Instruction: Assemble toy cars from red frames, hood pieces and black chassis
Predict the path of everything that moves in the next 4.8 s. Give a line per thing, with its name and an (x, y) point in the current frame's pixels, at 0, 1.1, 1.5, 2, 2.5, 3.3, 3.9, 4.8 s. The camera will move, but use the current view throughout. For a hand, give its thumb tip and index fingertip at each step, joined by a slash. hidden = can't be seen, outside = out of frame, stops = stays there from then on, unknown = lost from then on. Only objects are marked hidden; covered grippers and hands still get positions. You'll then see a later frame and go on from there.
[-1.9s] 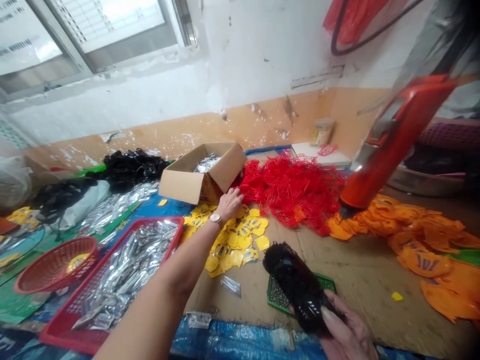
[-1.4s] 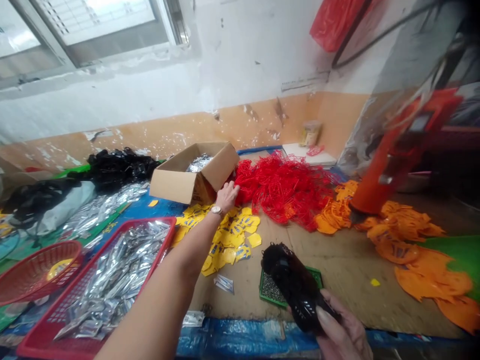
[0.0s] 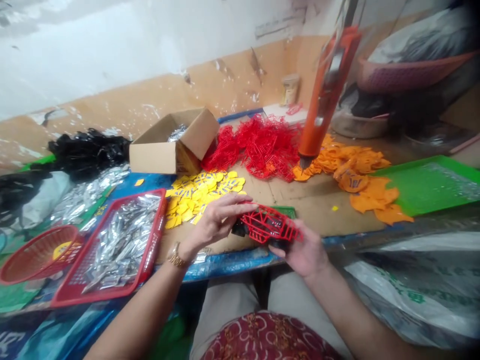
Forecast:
black toy car chassis: (263, 232) (252, 230) (242, 226) (247, 241) (247, 244) (247, 240) (238, 232) (221, 225)
red toy car frame: (269, 225) (257, 223) (264, 219) (260, 229) (264, 232) (261, 231) (249, 222) (222, 225)
right hand: (286, 216)/(274, 219) (277, 229)/(264, 223) (271, 244)/(280, 204) (256, 242)/(261, 218) (260, 245)/(268, 216) (254, 241)/(262, 211) (252, 238)/(255, 204) (243, 262)/(250, 225)

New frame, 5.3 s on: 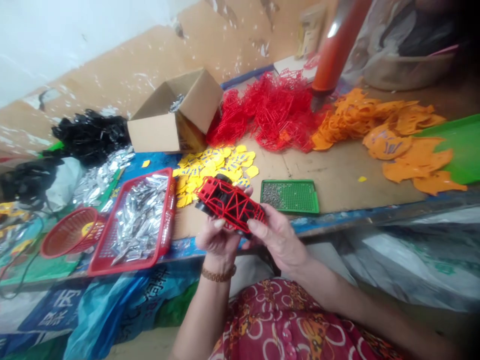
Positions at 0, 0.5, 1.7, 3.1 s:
black toy car chassis: (229, 204) (256, 243) (268, 264) (276, 286)
red toy car frame: (231, 205) (256, 241) (269, 272) (279, 294)
left hand: (224, 216)/(224, 185) (225, 239)/(235, 228) (276, 266)/(274, 250) (289, 309)/(285, 299)
right hand: (248, 222)/(248, 208) (276, 242)/(274, 222) (265, 300)/(261, 233) (288, 332)/(268, 255)

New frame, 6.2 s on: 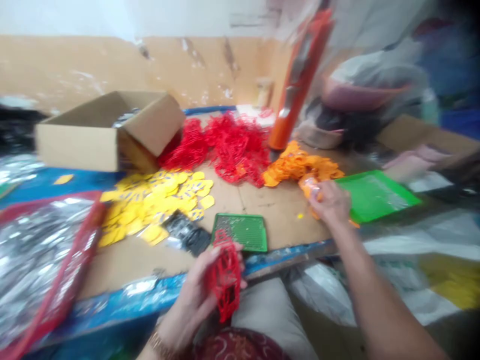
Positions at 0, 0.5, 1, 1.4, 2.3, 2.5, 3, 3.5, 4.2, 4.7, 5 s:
red toy car frame: (227, 276) (219, 296) (218, 277) (210, 288) (203, 308) (208, 356) (205, 287) (218, 286) (218, 293) (219, 291) (219, 296)
orange hood piece: (311, 189) (288, 204) (250, 228) (222, 257) (232, 262) (244, 265) (241, 258) (233, 266) stops
left hand: (222, 249)/(239, 249) (213, 265)/(236, 262) (227, 262)/(227, 241) (217, 261)/(214, 258) (216, 279)/(219, 258) (219, 317)/(229, 310) (219, 303)/(215, 260) (232, 287)/(236, 264) (232, 293)/(236, 266) (233, 291)/(236, 259) (230, 289)/(238, 259)

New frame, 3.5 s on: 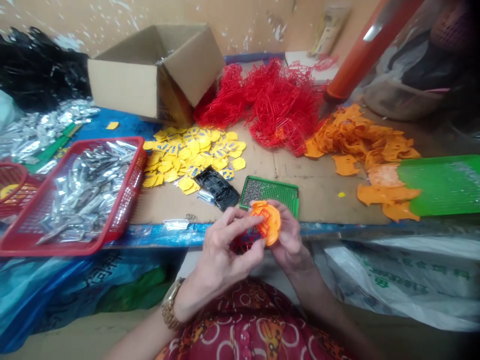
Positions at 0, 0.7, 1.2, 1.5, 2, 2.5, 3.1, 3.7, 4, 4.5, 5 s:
red toy car frame: (246, 236) (245, 242) (247, 241) (246, 245) (251, 244) hidden hidden (257, 238) (257, 238) (258, 237) (260, 240)
left hand: (260, 240)/(267, 221) (259, 245)/(267, 223) (259, 244)/(267, 218) (258, 241)/(270, 217) (259, 242)/(274, 219) (259, 241)/(273, 220) (259, 244)/(274, 221) (268, 242)/(275, 217) (269, 241)/(273, 215) (268, 240)/(275, 215) (270, 243)/(280, 218)
right hand: (278, 233)/(268, 205) (274, 234)/(264, 206) (274, 233)/(263, 206) (270, 231)/(263, 205) (269, 230)/(264, 205) (275, 220)/(261, 197) (276, 222)/(260, 200) (282, 214)/(263, 199) (281, 213)/(265, 199) (279, 214)/(267, 197) (282, 216)/(269, 196)

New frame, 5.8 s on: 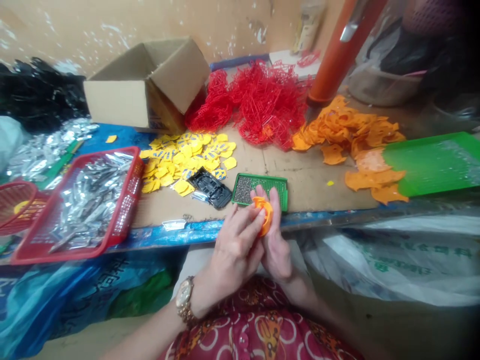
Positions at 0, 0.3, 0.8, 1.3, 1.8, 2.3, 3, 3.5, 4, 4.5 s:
black toy car chassis: (210, 188) (210, 188) (210, 188) (210, 188) (210, 188) (205, 189) (188, 187) (196, 222) (217, 214) (217, 217)
red toy car frame: hidden hidden (246, 259) (237, 261) (237, 240) (241, 249) (238, 255) (227, 257) (228, 258) hidden
orange hood piece: (263, 214) (260, 214) (248, 226) (239, 223) (243, 211) (246, 220) (245, 225) (231, 230) (239, 216) hidden
left hand: (262, 239)/(274, 217) (262, 236)/(269, 217) (248, 244)/(248, 232) (235, 234)/(232, 230) (204, 188)/(190, 178) (208, 177)/(202, 173) (185, 177)/(189, 167) (187, 206)/(205, 203) (206, 225)/(214, 201) (202, 209)/(219, 194)
right hand: (272, 225)/(270, 189) (263, 228)/(271, 191) (256, 226)/(245, 202) (241, 226)/(243, 228) (247, 215)/(246, 212) (250, 224)/(249, 221) (247, 230)/(244, 223) (235, 234)/(234, 233) (242, 217)/(234, 209) unknown

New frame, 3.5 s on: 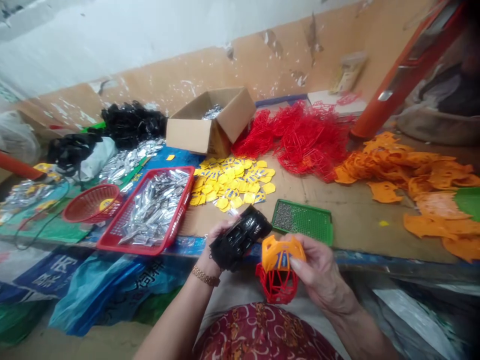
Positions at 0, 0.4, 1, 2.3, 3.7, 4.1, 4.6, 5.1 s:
black toy car chassis: (240, 238) (260, 234) (259, 237) hidden (268, 208) stops
red toy car frame: (278, 280) (281, 281) hidden (290, 285) (272, 263) (281, 275) (279, 264) hidden
orange hood piece: (282, 253) (292, 240) hidden (294, 236) (281, 232) (282, 237) (278, 236) hidden
orange electric screwdriver: (401, 76) (401, 76) (401, 76) (401, 76) (401, 76) (401, 76) (401, 76) (438, 47)
left hand: (234, 221)/(247, 221) (250, 243)/(256, 220) (246, 227)/(260, 214) unknown
right hand: (288, 258)/(283, 256) (297, 243)/(285, 233) unknown

